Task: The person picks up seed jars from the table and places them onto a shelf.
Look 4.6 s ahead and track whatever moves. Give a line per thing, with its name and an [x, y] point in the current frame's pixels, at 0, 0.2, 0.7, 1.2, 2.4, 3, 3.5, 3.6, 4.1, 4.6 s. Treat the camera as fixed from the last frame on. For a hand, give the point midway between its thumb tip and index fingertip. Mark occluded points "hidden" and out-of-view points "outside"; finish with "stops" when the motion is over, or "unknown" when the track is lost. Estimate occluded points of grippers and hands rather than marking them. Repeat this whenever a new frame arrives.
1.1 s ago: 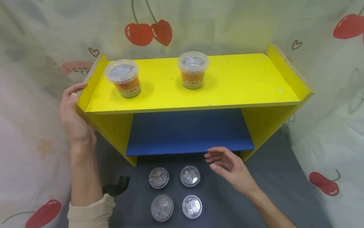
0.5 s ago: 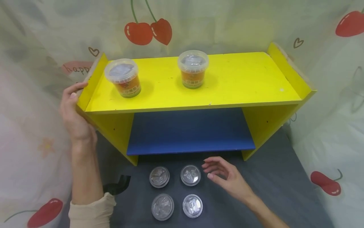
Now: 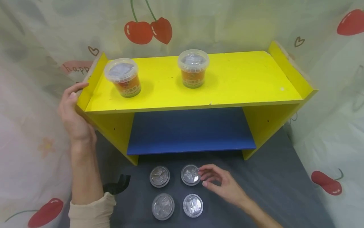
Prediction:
clear lidded seed jar with red label: [193, 205] [193, 205] [193, 205] [193, 205] [192, 204] [194, 200] [197, 194] [197, 191] [200, 179] [203, 173]
right hand: [201, 174] [199, 176] [194, 185] [193, 190] [192, 200] [195, 195] [197, 188] [198, 186] [200, 173] [204, 168]

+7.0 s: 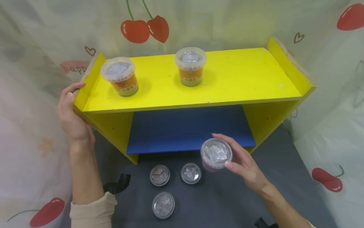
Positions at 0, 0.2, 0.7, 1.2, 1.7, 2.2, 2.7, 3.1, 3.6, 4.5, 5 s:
clear lidded seed jar with red label: [216, 154] [215, 151] [218, 144] [230, 133] [247, 115] [256, 99] [263, 80] [264, 71] [258, 66] [250, 63] [249, 60]
right hand: [218, 147] [217, 142] [223, 135] [236, 125] [254, 106] [264, 88] [272, 68] [271, 57] [263, 53] [256, 53] [258, 48]

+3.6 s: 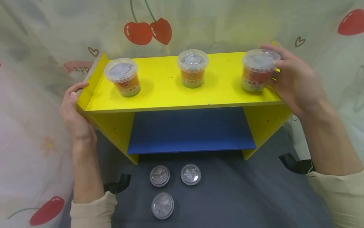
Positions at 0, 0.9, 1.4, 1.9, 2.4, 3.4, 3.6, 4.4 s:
clear lidded seed jar with red label: [259, 69] [252, 65] stops
left hand: [86, 88] [86, 88] [86, 88] [86, 88] [85, 88] [74, 102] [73, 108] [115, 141]
right hand: [265, 56] [258, 56] [260, 51] [263, 45] [275, 44] [301, 51] [304, 56] [301, 78]

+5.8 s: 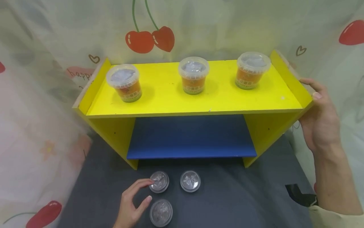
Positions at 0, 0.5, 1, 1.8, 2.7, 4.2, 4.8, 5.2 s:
clear lidded seed jar with red label: [161, 213] [161, 213] [161, 213] [161, 213] [161, 210] [155, 187] [154, 173] [151, 163]
left hand: [154, 187] [158, 198] [161, 205] [164, 208] [164, 205] [157, 183] [154, 169] [150, 161]

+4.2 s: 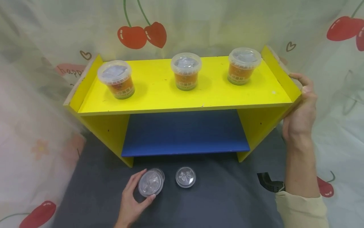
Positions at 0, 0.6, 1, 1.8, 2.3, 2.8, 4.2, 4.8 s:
clear lidded seed jar with red label: [150, 184] [149, 169] [145, 160] [143, 145] stops
left hand: [153, 180] [149, 166] [145, 158] [143, 143] [142, 141] [141, 141] [135, 153] [143, 165]

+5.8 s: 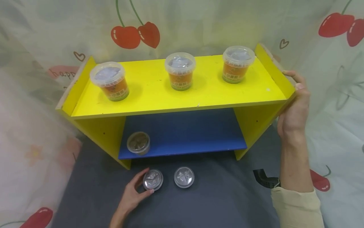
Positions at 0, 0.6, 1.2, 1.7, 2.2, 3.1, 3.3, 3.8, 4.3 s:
clear lidded seed jar with red label: [152, 180] [153, 180] [153, 180] [154, 182] [156, 181] [164, 174] [166, 172] [170, 163] [175, 156]
left hand: [153, 177] [153, 177] [155, 176] [155, 177] [157, 176] [164, 170] [166, 169] [169, 161] [174, 154]

